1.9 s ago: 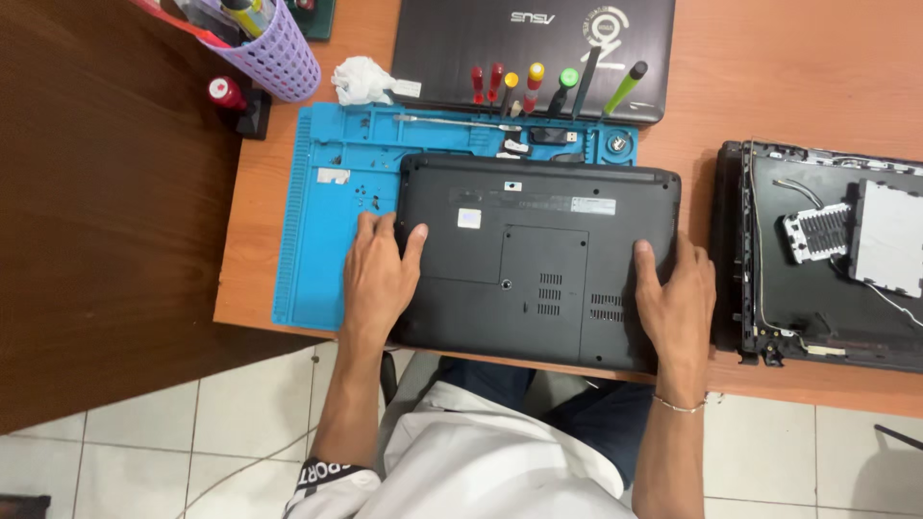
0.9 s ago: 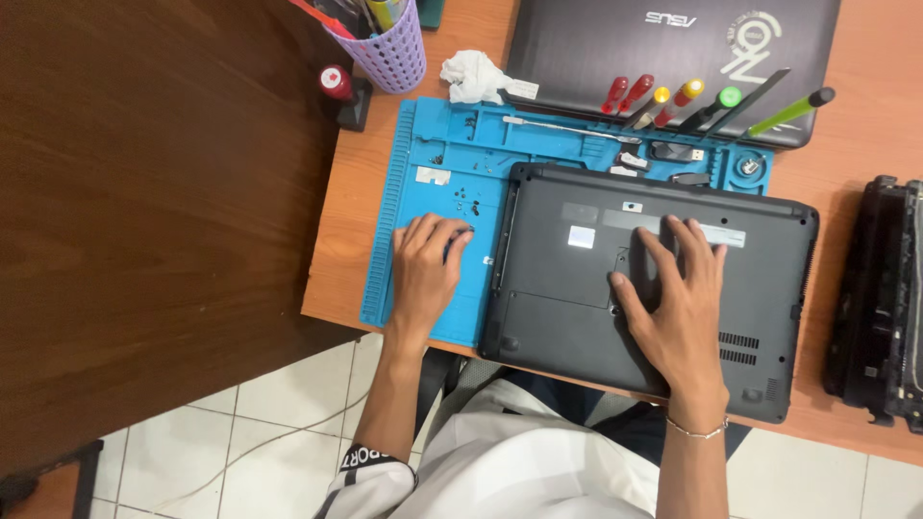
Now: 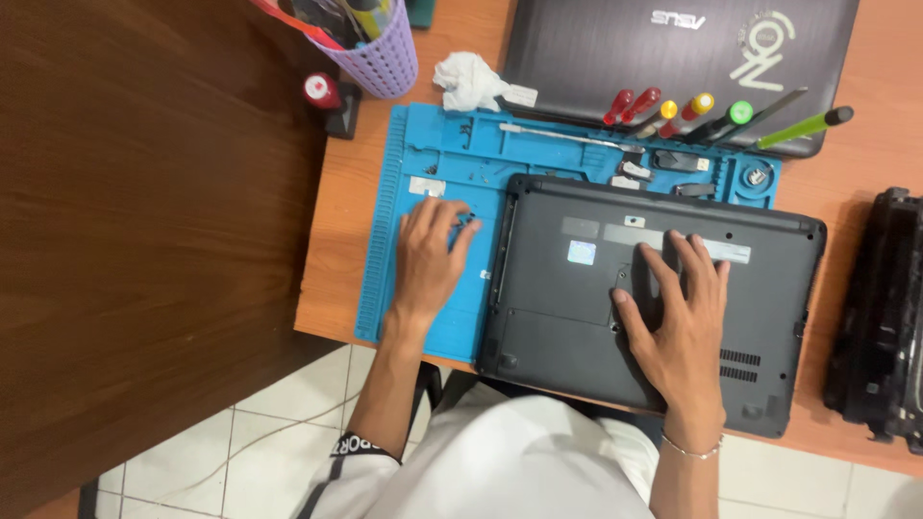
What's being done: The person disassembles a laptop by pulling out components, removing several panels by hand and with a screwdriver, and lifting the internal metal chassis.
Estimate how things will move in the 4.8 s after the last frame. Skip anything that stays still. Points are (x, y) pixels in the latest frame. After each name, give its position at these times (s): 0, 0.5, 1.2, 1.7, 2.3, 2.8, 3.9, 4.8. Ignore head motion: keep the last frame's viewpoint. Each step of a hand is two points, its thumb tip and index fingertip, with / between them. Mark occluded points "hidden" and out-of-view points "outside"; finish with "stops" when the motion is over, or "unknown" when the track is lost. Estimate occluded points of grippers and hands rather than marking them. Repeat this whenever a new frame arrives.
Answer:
thin metal pry tool: (571, 138) (571, 138) (571, 138) (571, 138) (571, 138) (571, 138) (581, 136) (560, 159)
left hand: (479, 226)/(467, 214) (478, 276)/(477, 264) (512, 328)/(520, 319) (507, 326)/(517, 317) (551, 309)/(561, 304) (554, 308)/(562, 302) (568, 154)/(582, 135) (554, 160)/(565, 151)
right hand: (617, 294)/(642, 249) (619, 305)/(635, 264) (655, 397)/(693, 337) (676, 305)/(629, 258) (652, 287)/(615, 224) (669, 298)/(640, 232) (662, 299)/(661, 225) (658, 285)/(661, 247)

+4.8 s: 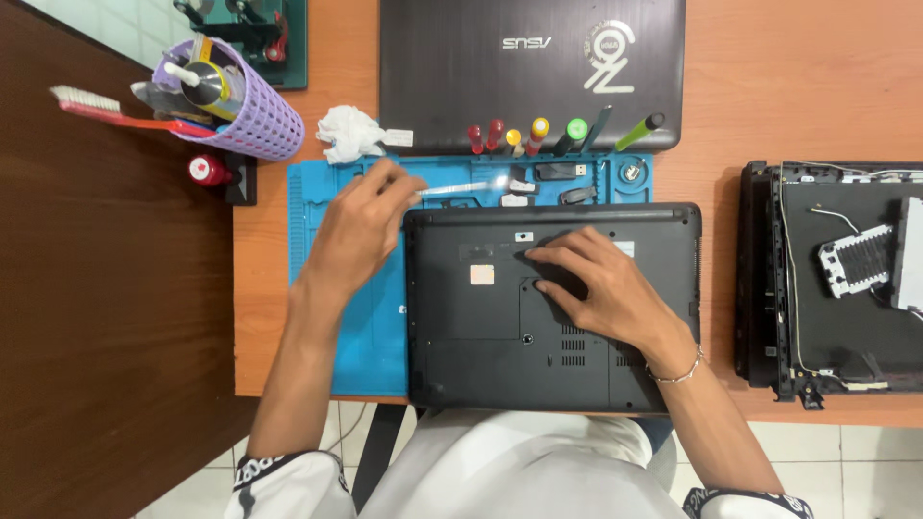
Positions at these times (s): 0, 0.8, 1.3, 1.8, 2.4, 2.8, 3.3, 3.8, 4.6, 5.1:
black L-shaped access panel: (545, 360) (545, 360) (545, 360) (545, 360) (545, 360) (552, 381) (558, 390) (564, 386) (573, 370) (575, 352)
thin metal pry tool: (440, 189) (471, 253) (471, 252) (471, 252) (458, 253) (486, 265) (466, 257) (451, 210) (442, 178) (429, 182)
left hand: (413, 200)/(417, 191) (431, 254)/(461, 253) (483, 278)/(490, 275) (453, 244)/(461, 241) (494, 269)/(474, 265) (528, 293)/(512, 278) (480, 267)/(478, 262) (431, 219)/(444, 209) (440, 179)/(442, 177) (409, 246)/(419, 249)
right hand: (541, 290)/(532, 254) (543, 296)/(538, 269) (543, 298)/(536, 269) (545, 297)/(540, 270) (564, 292)/(538, 273) (561, 297)/(546, 279) (559, 333)/(563, 292) (567, 357)/(577, 309) (591, 301)/(590, 296) (603, 280)/(599, 272)

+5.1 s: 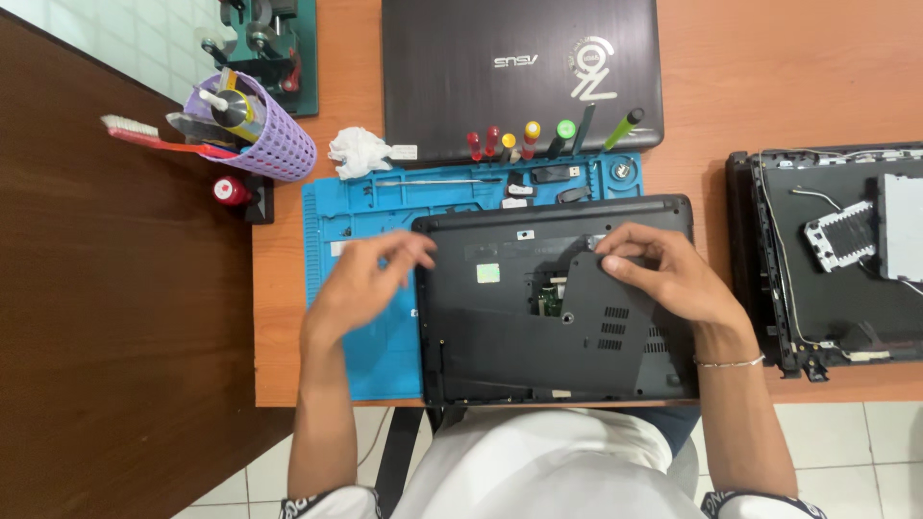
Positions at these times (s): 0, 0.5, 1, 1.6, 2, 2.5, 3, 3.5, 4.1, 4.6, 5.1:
black L-shaped access panel: (584, 342) (575, 329) (575, 278) (592, 299) (641, 319) (827, 282) (847, 259) (832, 250) (881, 231) stops
left hand: (419, 244)/(428, 248) (445, 303)/(455, 302) (451, 298)/(448, 292) (471, 318)/(477, 290) (532, 322)/(514, 277) (742, 288)/(742, 236) (804, 264)/(804, 221) (791, 256)/(792, 215) (546, 276)/(541, 283) (417, 330)/(416, 307) (421, 324)/(424, 312)
right hand: (605, 267)/(601, 261) (621, 259)/(619, 248) (701, 248)/(644, 246) (679, 322)/(683, 263) (760, 350)/(767, 294) outside outside outside (761, 319)/(767, 308) (670, 304)/(706, 251) (666, 312)/(704, 252)

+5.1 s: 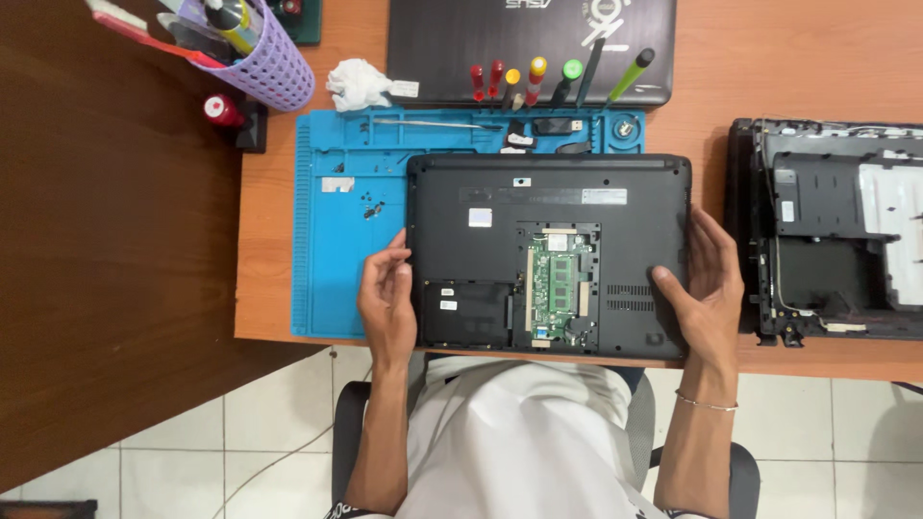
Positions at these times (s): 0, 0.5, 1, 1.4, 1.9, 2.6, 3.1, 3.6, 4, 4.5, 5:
black laptop base: (548, 255) (548, 237) (534, 232) (541, 233) stops
left hand: (405, 264)/(409, 253) (403, 247)/(406, 239) (419, 254)/(423, 245) (469, 321)/(470, 314) (491, 305)/(495, 300) (500, 297)/(505, 291) stops
right hand: (652, 272)/(696, 213) (651, 257)/(694, 201) (610, 277)/(613, 248) (537, 340)/(546, 303) (565, 321)/(564, 308) (562, 316)/(558, 298) stops

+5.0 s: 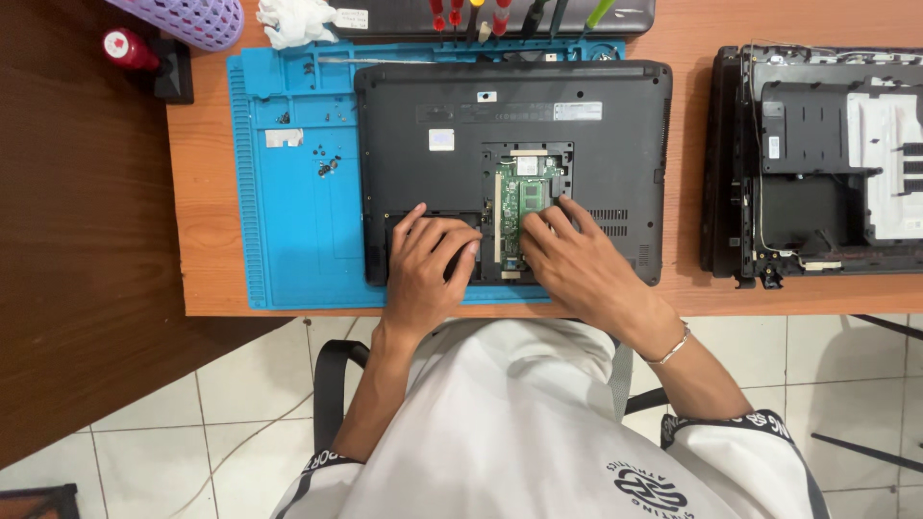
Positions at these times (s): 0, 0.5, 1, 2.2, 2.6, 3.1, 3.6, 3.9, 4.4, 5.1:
left hand: (473, 244)/(476, 237) (473, 245)/(476, 240) (472, 246)/(476, 240) (471, 243)/(474, 238) (473, 245)/(476, 240) (447, 250)/(455, 240) (373, 271)/(356, 247) (389, 265)/(360, 251) (389, 264)/(361, 254) (430, 290)/(424, 283)
right hand: (546, 262)/(536, 242) (543, 262)/(534, 240) (546, 262)/(536, 240) (534, 261)/(536, 248) (543, 262)/(540, 247) (525, 299)/(530, 263) (509, 299)/(525, 271) (507, 299)/(520, 272) (505, 304)/(520, 277) (498, 300)/(517, 273)

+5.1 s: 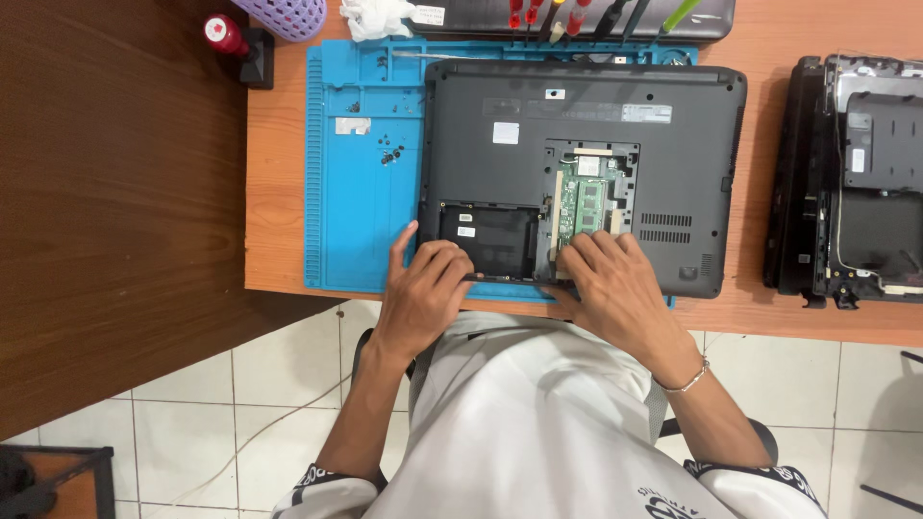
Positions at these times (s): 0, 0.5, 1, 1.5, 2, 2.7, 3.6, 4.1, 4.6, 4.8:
left hand: (475, 279)/(471, 271) (495, 287)/(471, 270) (497, 287)/(476, 273) (563, 291)/(572, 259) (589, 296)/(592, 250) (620, 300)/(636, 236) (637, 287)/(651, 236) (682, 287)/(683, 218) (648, 296)/(658, 256) (559, 235)/(554, 199)
right hand: (544, 294)/(566, 268) (552, 294)/(568, 279) (584, 292)/(604, 269) (638, 296)/(749, 246) (651, 294)/(745, 260) (667, 290)/(746, 266) (674, 286)/(752, 266) (709, 285)/(767, 266) (736, 265)/(751, 229) (711, 253)/(742, 218)

